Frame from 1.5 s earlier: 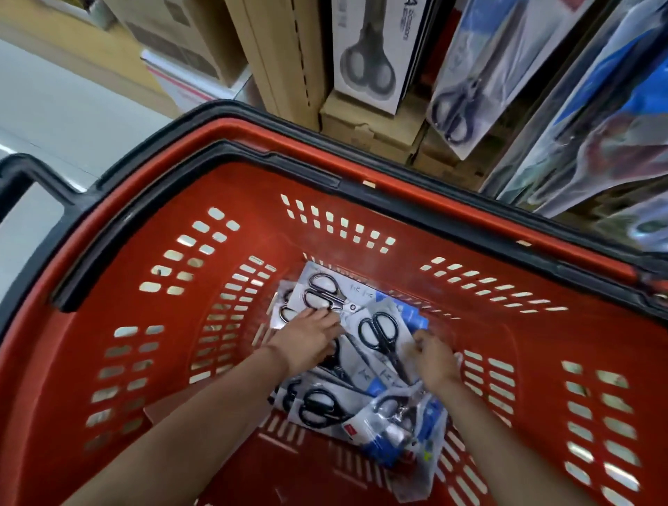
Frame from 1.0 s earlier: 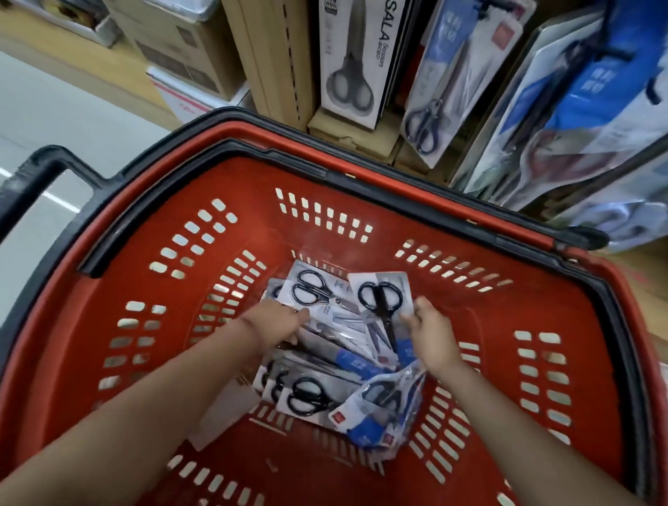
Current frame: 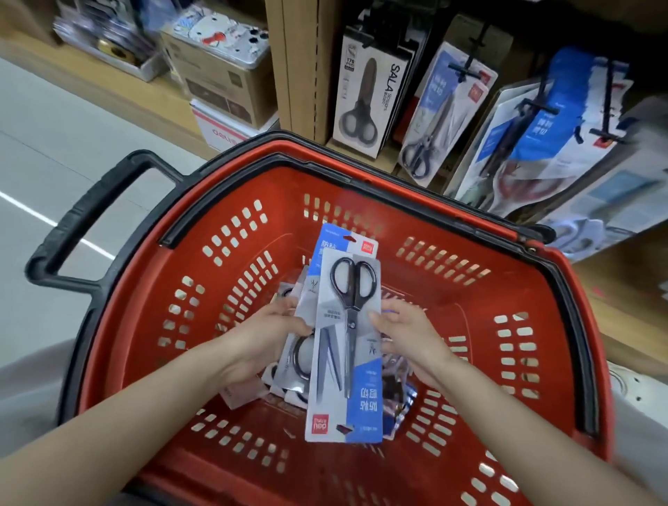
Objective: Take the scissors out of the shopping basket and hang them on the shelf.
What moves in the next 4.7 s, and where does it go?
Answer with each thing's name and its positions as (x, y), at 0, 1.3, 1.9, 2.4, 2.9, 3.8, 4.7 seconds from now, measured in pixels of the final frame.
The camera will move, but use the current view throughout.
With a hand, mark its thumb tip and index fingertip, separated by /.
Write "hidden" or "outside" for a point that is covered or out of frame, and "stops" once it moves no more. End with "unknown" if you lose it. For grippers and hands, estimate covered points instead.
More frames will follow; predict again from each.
black scissors in rectangular pack: (348, 344) (466, 253) (661, 298) outside outside outside outside
black scissors in rectangular pack: (313, 308) (364, 298) outside outside outside outside outside
left hand: (312, 333)/(322, 310) (356, 276)/(371, 274) (654, 236)/outside outside outside outside outside
right hand: (368, 313)/(361, 314) (552, 232)/(551, 234) outside outside outside outside outside

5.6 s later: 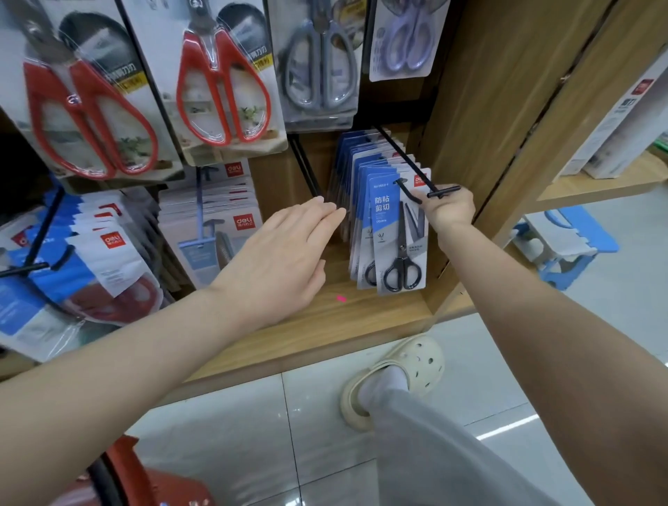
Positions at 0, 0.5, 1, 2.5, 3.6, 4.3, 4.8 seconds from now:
left hand: (309, 264)/(330, 215) (257, 304)/(258, 293) outside outside outside unknown
right hand: (411, 188)/(426, 191) (378, 267)/(379, 253) outside outside outside unknown

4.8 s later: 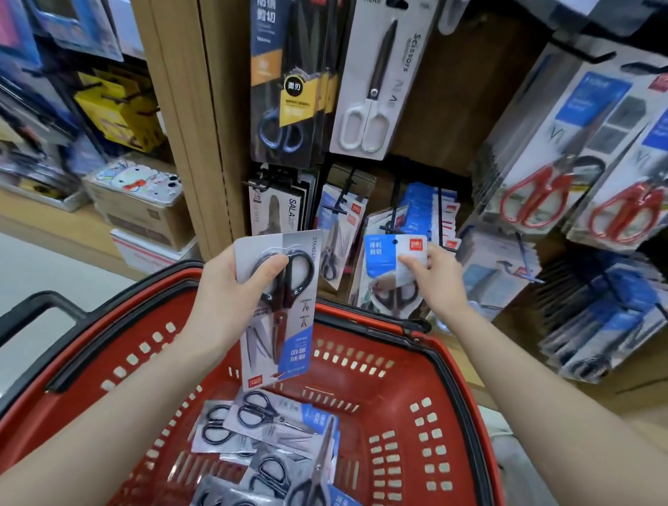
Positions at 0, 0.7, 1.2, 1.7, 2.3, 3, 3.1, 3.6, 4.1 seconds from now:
black scissors in rectangular pack: (278, 310) (299, 301) (325, 304) (329, 304) (332, 317) (346, 298) (351, 296) (537, 347) outside
scissors in contoured blister pack: (396, 276) (403, 281) (418, 275) (422, 266) (419, 266) stops
left hand: (281, 250)/(280, 241) (305, 247)/(307, 243) (337, 249)/(341, 244) (344, 248)/(347, 242) (346, 263)/(351, 254) (311, 233)/(309, 225) (307, 236)/(309, 226) (496, 362)/(493, 339) (644, 339)/(653, 305)
right hand: (401, 252)/(404, 258) (416, 268)/(415, 275) (437, 251)/(435, 247) (435, 236)/(435, 236) (441, 248)/(450, 248) (391, 325)/(394, 334) (411, 346)/(412, 348) (647, 374)/(640, 363) outside

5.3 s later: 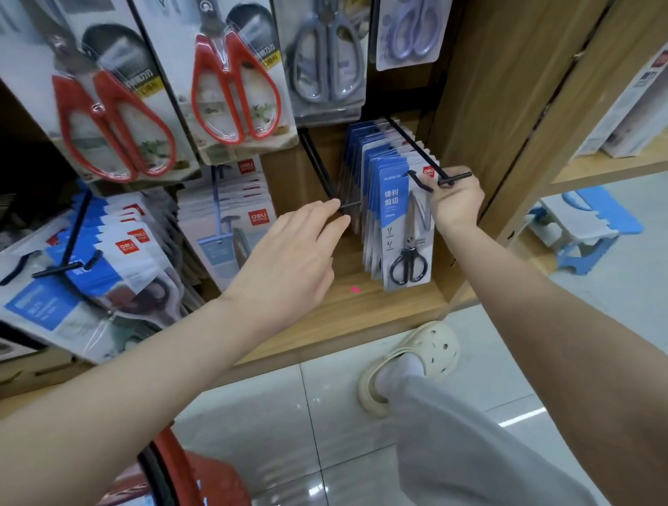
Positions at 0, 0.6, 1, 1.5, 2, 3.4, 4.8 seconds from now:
left hand: (317, 269)/(332, 222) (117, 436)/(121, 420) outside outside outside outside outside
right hand: (429, 176)/(437, 174) (289, 297)/(304, 283) outside outside outside outside/(1, 478) outside

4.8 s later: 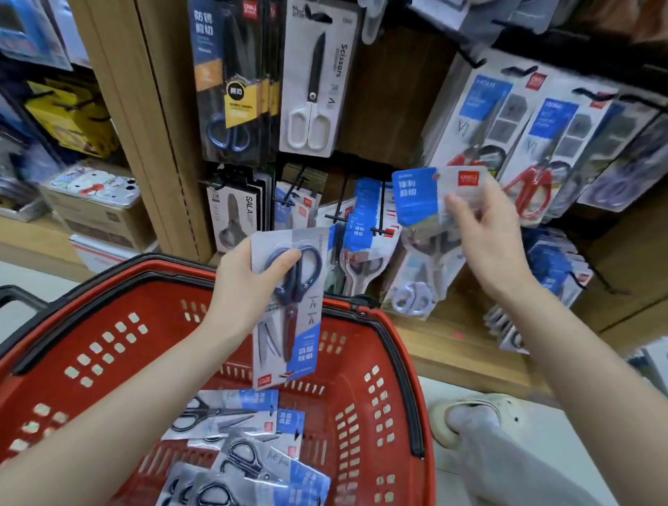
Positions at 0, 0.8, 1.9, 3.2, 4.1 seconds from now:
scissors in contoured blister pack: (436, 224) (372, 253) stops
navy scissors in rectangular pack: (288, 306) (294, 322) (296, 321) (329, 256) (560, 349)
left hand: (295, 246)/(293, 239) (304, 264)/(302, 256) (306, 261)/(305, 251) (307, 197)/(303, 194) (525, 331)/(516, 305)
right hand: (447, 191)/(445, 191) (385, 238)/(383, 242) (381, 234)/(382, 240) (398, 296)/(394, 297) (647, 319)/(630, 315)

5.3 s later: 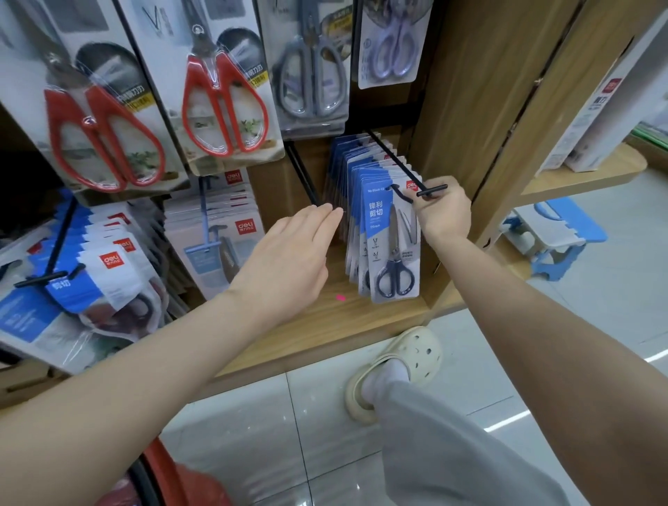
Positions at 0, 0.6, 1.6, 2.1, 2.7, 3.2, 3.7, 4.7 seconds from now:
navy scissors in rectangular pack: outside outside outside outside outside outside outside (237, 349)
left hand: (323, 251)/(341, 196) (107, 446)/(104, 436) outside outside outside outside outside outside
right hand: (411, 186)/(424, 184) (270, 326)/(276, 312) outside outside outside outside outside (273, 194)/(258, 236)

